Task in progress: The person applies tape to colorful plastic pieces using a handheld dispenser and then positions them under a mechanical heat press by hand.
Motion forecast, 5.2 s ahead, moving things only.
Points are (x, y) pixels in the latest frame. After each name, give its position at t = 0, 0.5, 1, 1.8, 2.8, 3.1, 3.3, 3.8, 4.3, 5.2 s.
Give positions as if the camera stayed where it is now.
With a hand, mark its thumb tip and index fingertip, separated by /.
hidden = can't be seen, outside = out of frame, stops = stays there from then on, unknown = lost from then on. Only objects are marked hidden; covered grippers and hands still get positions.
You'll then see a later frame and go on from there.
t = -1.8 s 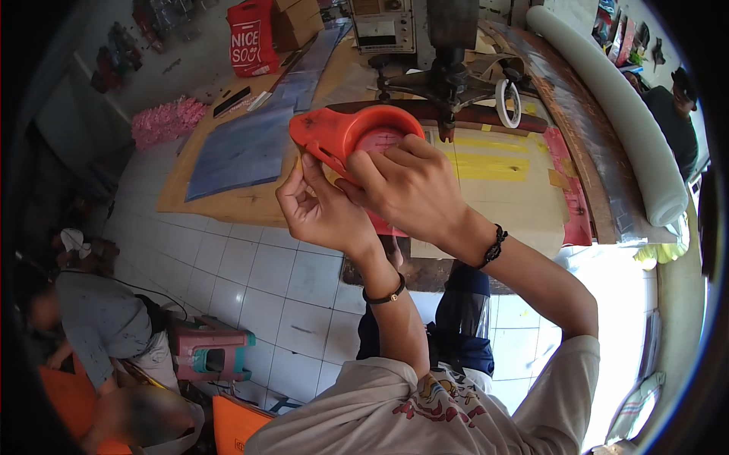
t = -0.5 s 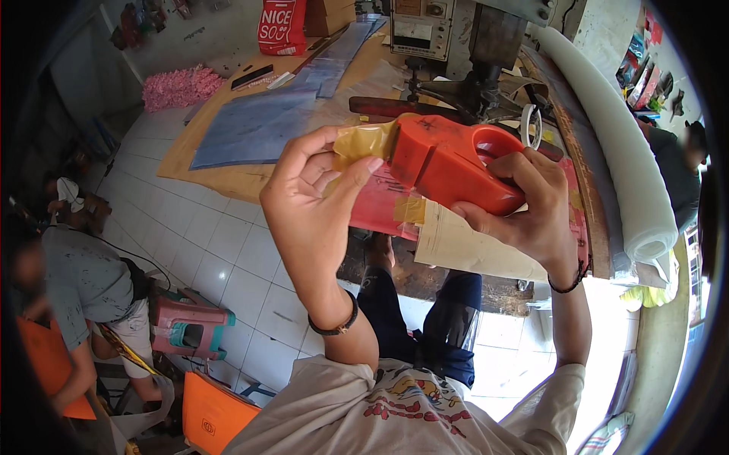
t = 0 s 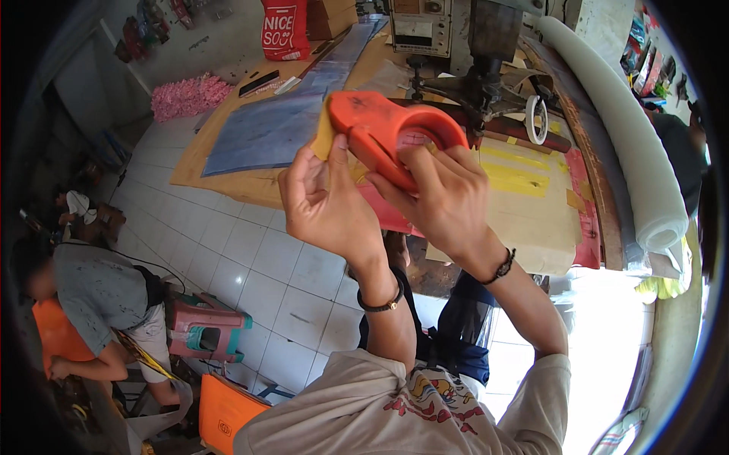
red tape dispenser: (390, 136) (471, 190) (563, 208) (574, 223) (615, 210) (615, 213) (618, 218) stops
piece of brown tape: (322, 132) (377, 148) (483, 168) (488, 188) (475, 165) (497, 195) (535, 231) (552, 241) (564, 225) (564, 120)
left hand: (342, 141)/(318, 141) (390, 169)/(345, 124) (509, 211)/(480, 114) (512, 194)/(507, 177) (478, 190)/(486, 191) (499, 218)/(498, 216) (530, 252)/(524, 248) (536, 259)/(542, 246) (536, 233)/(549, 221) (507, 229)/(502, 228)
right hand: (378, 177)/(407, 167) (464, 237)/(500, 214) (545, 274)/(597, 243) (548, 272)/(594, 258) (611, 223)/(625, 216) (610, 223)/(626, 215) (579, 239)/(581, 207) (561, 249)/(568, 239) (571, 235)/(578, 222) (569, 121)/(572, 126)

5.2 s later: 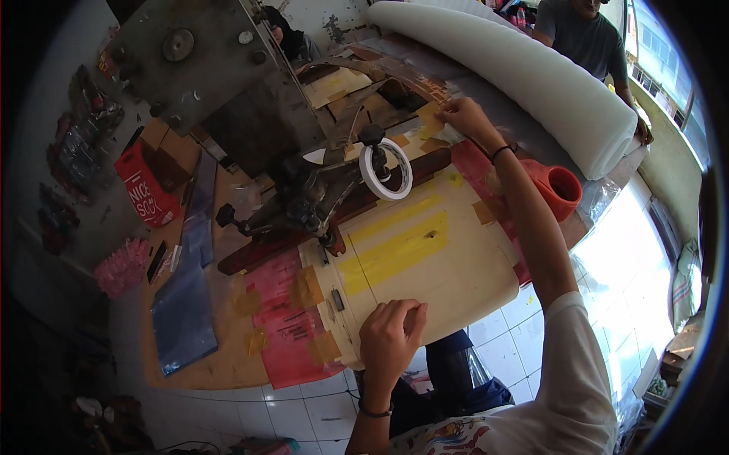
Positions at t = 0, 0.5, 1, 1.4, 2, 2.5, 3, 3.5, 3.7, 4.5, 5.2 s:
red tape dispenser: (551, 189) (551, 189) (551, 189) (551, 189) (551, 189) (551, 189) (551, 189) (551, 189) (537, 190) (478, 344) (436, 391)
piece of brown tape: (431, 115) (423, 127) (423, 134) (426, 134) hidden hidden hidden hidden hidden hidden hidden
left hand: (423, 304)/(417, 307) (421, 305)/(416, 308) (420, 306)/(416, 309) (421, 306)/(415, 307) (420, 302)/(415, 306) (433, 297)/(422, 297) (438, 306)/(427, 297) (439, 303)/(426, 297) (444, 305)/(427, 293) (402, 409)/(376, 354) (355, 380)/(379, 368)
right hand: (437, 112)/(444, 112) (425, 128)/(435, 128) (427, 135)/(439, 129) (441, 120)/(443, 108) (417, 146)/(408, 127) (446, 155)/(426, 138) (451, 143)/(430, 130) (474, 136)/(456, 130) (546, 174)/(546, 160) (512, 318)/(523, 320) (474, 397)/(492, 367)

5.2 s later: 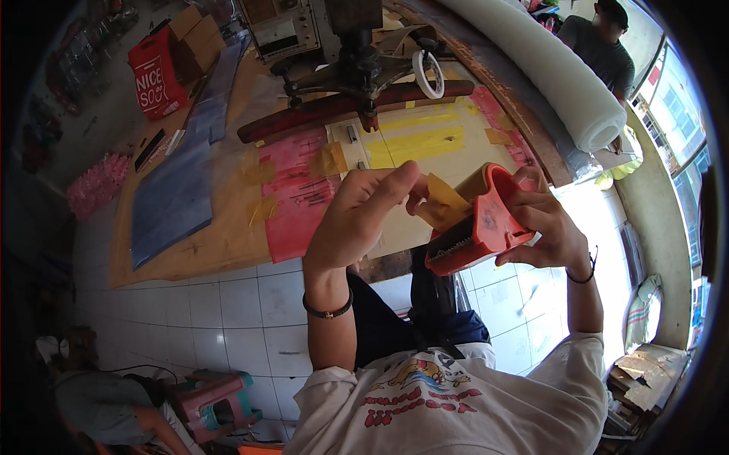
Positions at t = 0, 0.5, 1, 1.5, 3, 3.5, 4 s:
red tape dispenser: (483, 222) (475, 224) (480, 215) (469, 236) (480, 130) (536, 110) (524, 111)
piece of brown tape: (442, 205) (429, 196) (409, 189) (397, 204) (289, 183) (297, 194) (318, 196)
left hand: (426, 182)/(436, 189) (426, 206)/(421, 195) (399, 194)/(389, 195) (378, 187)/(374, 185) (285, 197)/(289, 186) (288, 199)/(293, 196) (308, 199)/(314, 199)
right hand: (495, 266)/(512, 233) (490, 266)/(511, 233) (494, 257)/(513, 220) (489, 277)/(508, 237) (485, 159)/(504, 143) (529, 123)/(543, 118) (525, 126)/(537, 118)

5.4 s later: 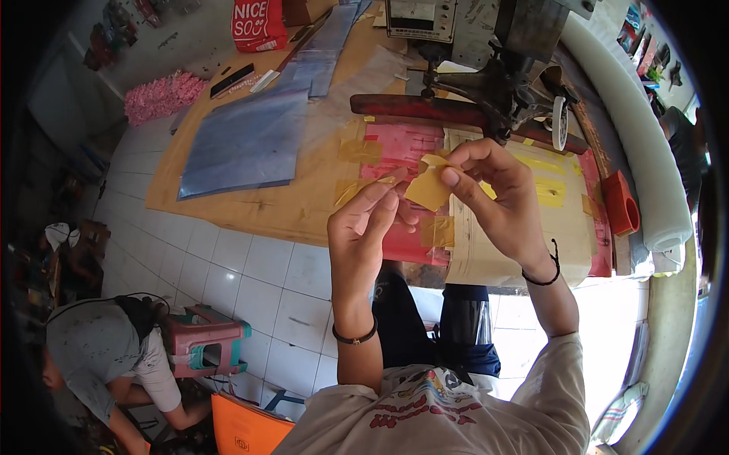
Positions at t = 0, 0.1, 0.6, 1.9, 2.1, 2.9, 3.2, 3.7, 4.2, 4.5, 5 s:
piece of brown tape: (429, 185) (431, 200) (432, 215) (431, 200) (425, 195) (419, 176) (384, 129) (423, 60) (437, 76) (435, 83) (436, 84)
left hand: (398, 197)/(400, 168) (394, 198)/(397, 173) (430, 212)/(422, 190) (425, 214)/(418, 196) (415, 205)/(410, 191) (416, 194)/(419, 189) (372, 142)/(370, 145) (414, 63)/(408, 68) (437, 77)/(425, 82) (433, 82)/(422, 90) (437, 85)/(413, 89)
right hand: (444, 175)/(445, 165) (439, 186)/(440, 178) (436, 209)/(447, 197) (461, 202)/(450, 186) (453, 207)/(450, 186) (441, 181)/(444, 163) (473, 178)/(476, 151) (496, 249)/(500, 240) (494, 255)/(499, 244) stops

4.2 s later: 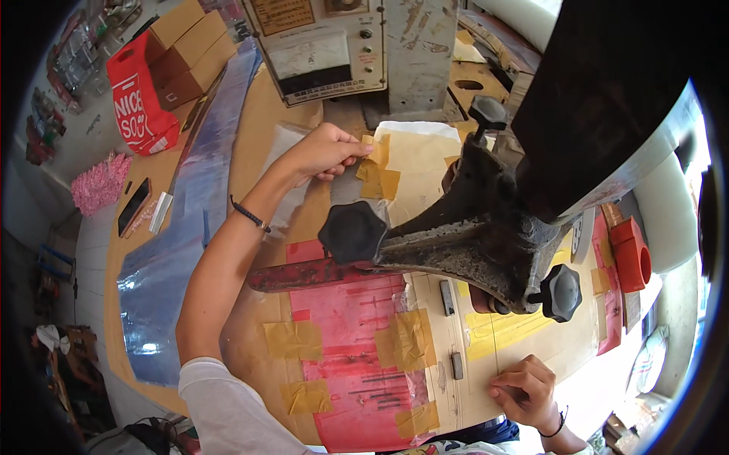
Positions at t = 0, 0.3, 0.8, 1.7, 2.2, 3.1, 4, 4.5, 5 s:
left hand: (375, 150)/(359, 163) (371, 156)/(357, 170) (376, 157)/(344, 173) (380, 179)/(389, 155) (376, 196)/(379, 151) (365, 204)/(388, 185) (208, 255)/(191, 264) (467, 404)/(461, 380) (392, 411)/(385, 403)
right hand: (490, 389)/(496, 383) (490, 391)/(494, 385) (492, 388)/(496, 384) (496, 385)/(500, 382) (494, 385)/(498, 383) (492, 384)/(495, 383) (464, 392)/(476, 352) (492, 400)/(492, 373) (545, 358)/(552, 338)

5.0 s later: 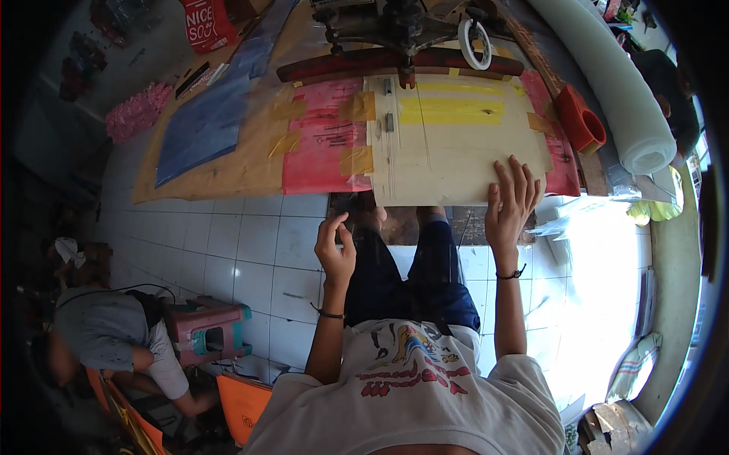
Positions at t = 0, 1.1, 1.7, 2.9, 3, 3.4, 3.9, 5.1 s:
red tape dispenser: (579, 119) (579, 119) (578, 116) (146, 164) (141, 173) (144, 165) stops
clear plastic sheet: (435, 264) (417, 262) hidden hidden hidden hidden (354, 247) (458, 235)
clear plastic sheet: (202, 131) (202, 131) (202, 131) (202, 131) (202, 131) (202, 131) (198, 128) (598, 171)
left hand: (355, 228)/(349, 214) (329, 243)/(323, 246) (437, 299)/(435, 295) (383, 275)/(384, 266) (380, 273)/(380, 264) (375, 262)/(375, 254) (369, 253)/(369, 245) (451, 248)/(451, 243)
right hand: (493, 184)/(497, 165) (472, 274)/(471, 278) (578, 135)/(588, 125) (146, 186)/(147, 175) (141, 188)/(139, 182) (145, 192)/(137, 187) (196, 169)/(198, 144) unknown

